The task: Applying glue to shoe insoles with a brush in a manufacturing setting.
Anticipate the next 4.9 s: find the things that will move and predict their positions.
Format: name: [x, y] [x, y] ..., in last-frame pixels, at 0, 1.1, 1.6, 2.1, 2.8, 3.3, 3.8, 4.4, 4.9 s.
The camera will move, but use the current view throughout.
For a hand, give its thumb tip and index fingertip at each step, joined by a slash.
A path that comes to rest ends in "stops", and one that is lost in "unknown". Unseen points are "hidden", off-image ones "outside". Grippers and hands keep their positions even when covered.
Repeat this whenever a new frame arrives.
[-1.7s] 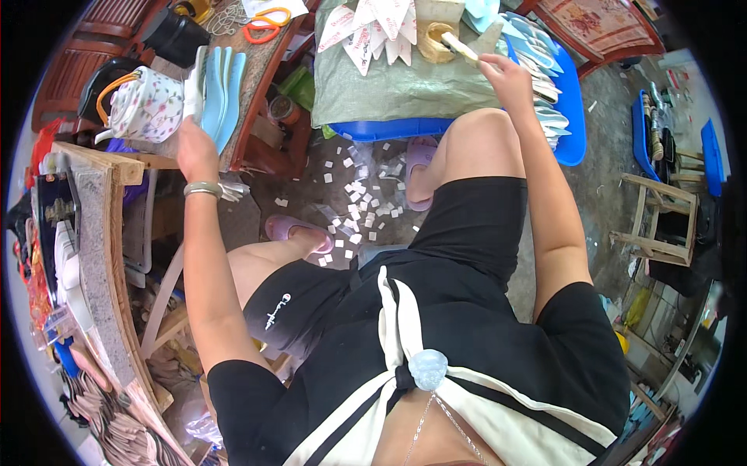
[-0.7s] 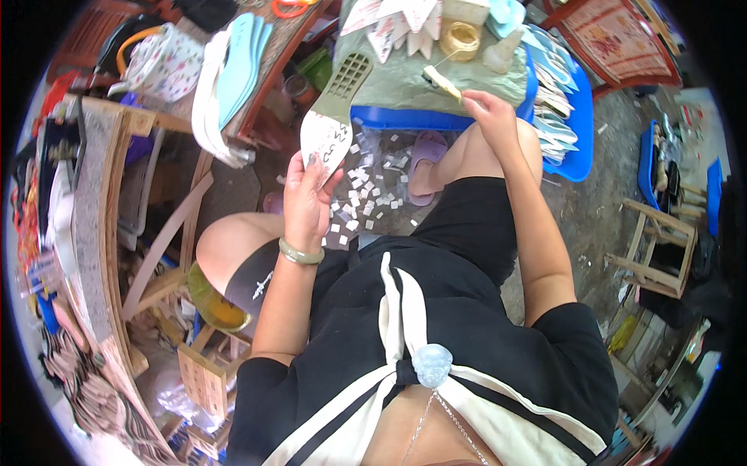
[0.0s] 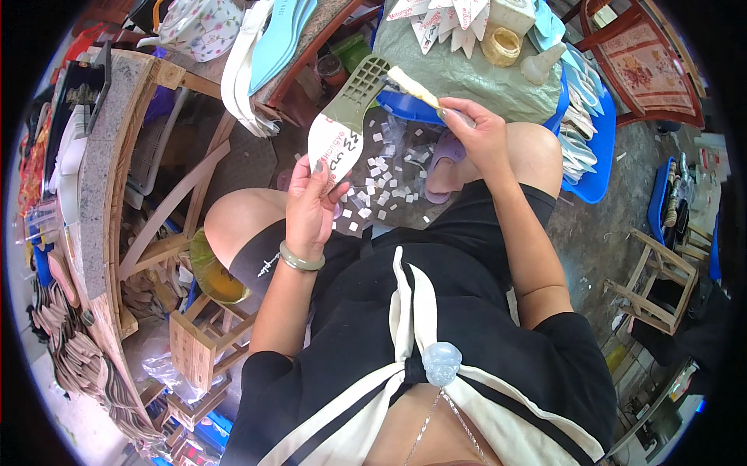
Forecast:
glue brush: [430, 99] [401, 133] [443, 119] [440, 82] [373, 172] [525, 58] [518, 49] [413, 145] [448, 94]
blue insole with white and olive underside, marked 33: [344, 122] [369, 141] [353, 142] [353, 122] [347, 131] [350, 165] [354, 113] [360, 105] [363, 123]
left hand: [321, 166]/[323, 154] [342, 177]/[342, 174] [323, 182]/[323, 178] [320, 170]/[329, 164] [326, 167]/[341, 157] [348, 185]/[328, 155] [331, 150]/[330, 158] [336, 142]/[343, 147] [323, 159]/[332, 161]
right hand: [446, 115]/[442, 104] [419, 150]/[413, 136] [454, 127]/[450, 123] [456, 96]/[452, 83] [393, 183]/[385, 174] [535, 68]/[536, 66] [527, 56]/[527, 53] [434, 157]/[426, 146] [465, 104]/[463, 97]

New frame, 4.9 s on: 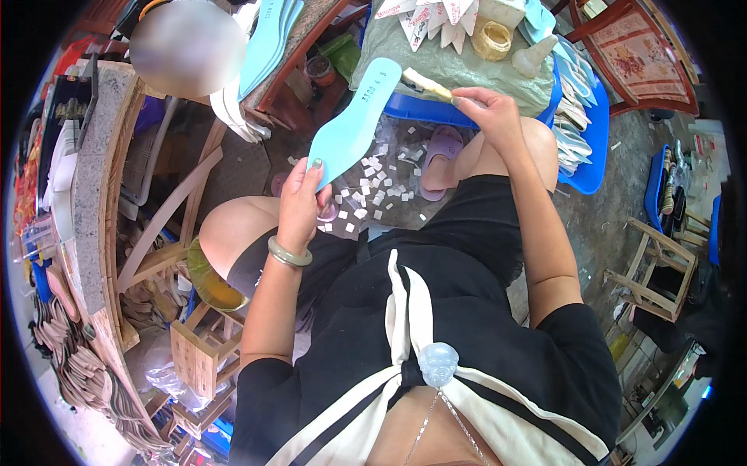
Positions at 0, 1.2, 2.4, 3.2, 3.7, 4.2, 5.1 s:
glue brush: [441, 92] [427, 114] [423, 120] [456, 94] [483, 150] [567, 152] [528, 105]
blue insole with white and olive underside, marked 33: [356, 125] [382, 147] [392, 123] [385, 122] [492, 34] [554, 8] [546, 6]
left hand: [317, 163]/[326, 164] [334, 172]/[341, 176] [352, 155]/[357, 155] [344, 163]/[350, 163] [428, 59]/[430, 66] [545, 14]/[552, 26] [267, 73]/[242, 56]
right hand: [458, 101]/[456, 94] [457, 114]/[446, 106] [446, 131]/[441, 117] [469, 107]/[468, 97] [501, 166]/[495, 153] [574, 181]/[575, 169] [545, 135]/[541, 122]

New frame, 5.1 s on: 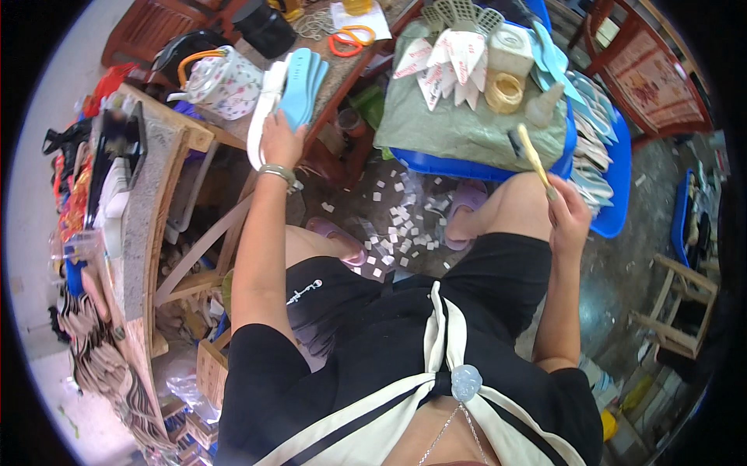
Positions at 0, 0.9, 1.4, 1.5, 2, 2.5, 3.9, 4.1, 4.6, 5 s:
glue brush: [536, 161] [522, 92] [482, 156] [449, 187] [448, 159] [431, 169] [439, 137] [415, 165] [411, 181] [494, 129]
blue insole with white and olive underside: [294, 93] [342, 130] [380, 156] [376, 161] [374, 180] [384, 188] [363, 176] [362, 183] [372, 187] [406, 213]
left hand: [301, 127]/[278, 109] [321, 165]/[324, 159] [357, 196]/[361, 185] [353, 199]/[357, 189] [347, 217]/[351, 207] [359, 216]/[362, 207] [337, 219]/[349, 214] [342, 219]/[355, 215] [347, 219]/[369, 221] [371, 238]/[382, 228]
right hand: [551, 190]/[549, 176] [528, 94]/[531, 91] [498, 173]/[494, 162] [466, 202]/[460, 190] [460, 172]/[458, 162] [447, 180]/[445, 170] [457, 154]/[451, 140] [430, 178]/[427, 164] [426, 192]/[423, 180] [502, 142]/[501, 135]

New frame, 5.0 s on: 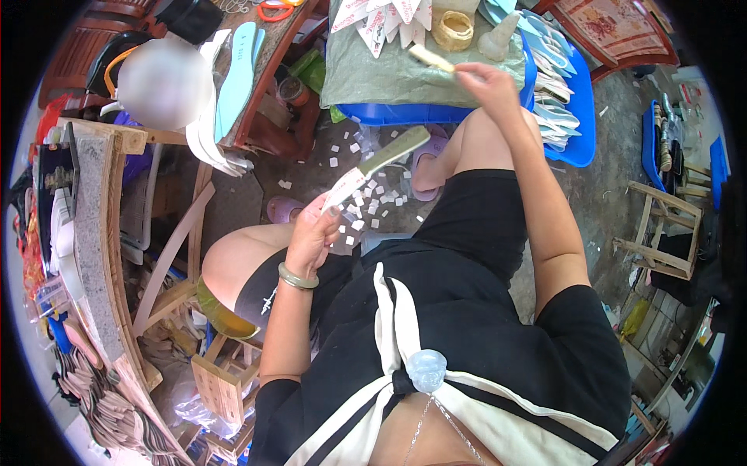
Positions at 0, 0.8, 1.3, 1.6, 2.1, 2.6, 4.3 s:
glue brush: [446, 66] [471, 30] [411, 113] [378, 156] [414, 98] [390, 127] [483, 124]
blue insole with white and olive underside: [365, 170] [326, 165] [332, 130] [321, 135] [332, 157] [352, 163] outside
left hand: [332, 205]/[343, 192] [307, 175]/[290, 187] [312, 174]/[321, 178] [302, 178]/[313, 178] [298, 193]/[308, 190] [317, 187]/[325, 184] [426, 22]/[429, 18]
right hand: [456, 78]/[454, 71] [482, 34]/[482, 32] [429, 123]/[422, 115] [400, 163]/[392, 150] [435, 106]/[431, 98] [416, 122]/[403, 113] [503, 149]/[490, 135]

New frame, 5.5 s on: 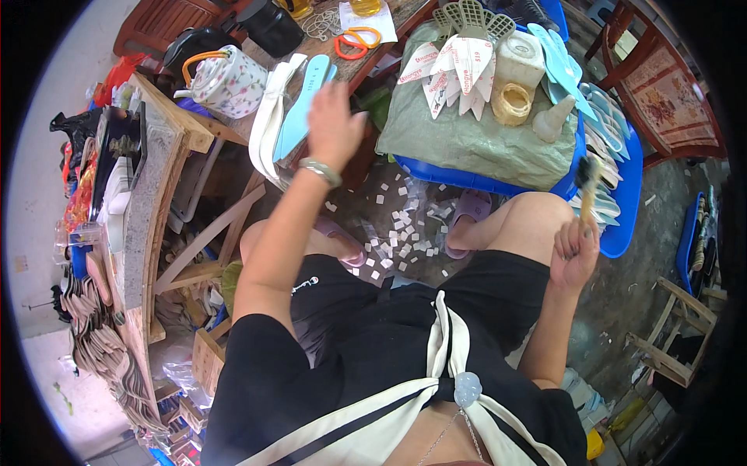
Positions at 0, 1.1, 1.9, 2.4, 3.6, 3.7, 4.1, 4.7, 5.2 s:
glue brush: [587, 198] [522, 133] [436, 171] [421, 188] [447, 196] [458, 175] [420, 170] [423, 184] [532, 105]
blue insole with white and olive underside: [301, 107] [357, 153] [359, 202] [375, 212] [362, 195] [361, 189] [367, 195] [377, 198] [384, 207]
left hand: [362, 114]/[342, 85] [343, 192]/[346, 177] [340, 239]/[345, 228] [354, 239]/[360, 229] [337, 228]/[345, 223] [336, 226]/[346, 223] [340, 228]/[354, 226] [347, 231]/[374, 232] [368, 238]/[354, 221]
right hand: [589, 232]/[582, 209] [531, 143]/[534, 139] [449, 187]/[449, 175] [436, 198]/[434, 185] [463, 209]/[458, 198] [472, 193]/[469, 179] [436, 186]/[434, 172] [435, 197]/[435, 184] [542, 113]/[543, 108]

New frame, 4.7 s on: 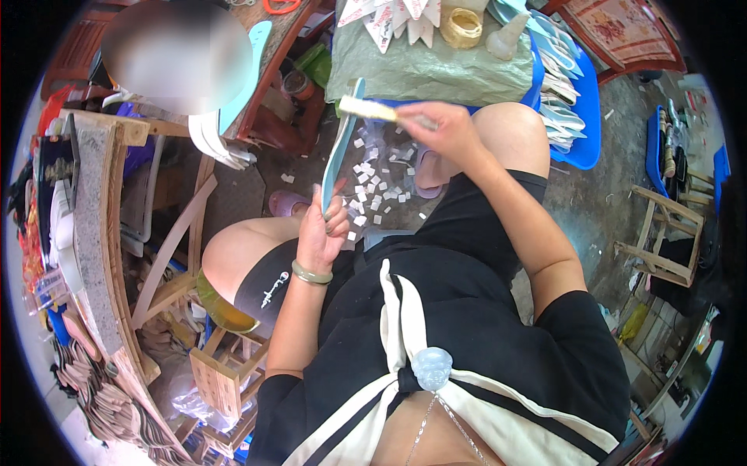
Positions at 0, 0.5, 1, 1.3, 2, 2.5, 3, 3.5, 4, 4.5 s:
glue brush: [389, 114] [483, 26] [483, 39] [468, 68] [570, 24] [393, 123] [387, 108] [409, 81] [363, 134] [456, 77]
blue insole with white and olive underside: [340, 143] [348, 154] [309, 126] [316, 127] [318, 132] [313, 130] [315, 143] [329, 163] [346, 169] [384, 140]
left hand: [315, 187]/[344, 182] [339, 190]/[319, 177] [302, 174]/[303, 179] [307, 169]/[314, 170] [308, 173]/[316, 174] [303, 170]/[314, 169] [296, 185]/[308, 183] [291, 196]/[303, 189] [316, 192]/[326, 184] [341, 170]/[346, 167]
right hand: [405, 124]/[402, 112] [495, 31]/[494, 28] [491, 49]/[492, 46] [479, 76]/[480, 71] [588, 54]/[575, 45] [419, 136]/[409, 124] [411, 119]/[403, 109] [433, 83]/[425, 75] [390, 125]/[377, 119] [479, 83]/[471, 73]

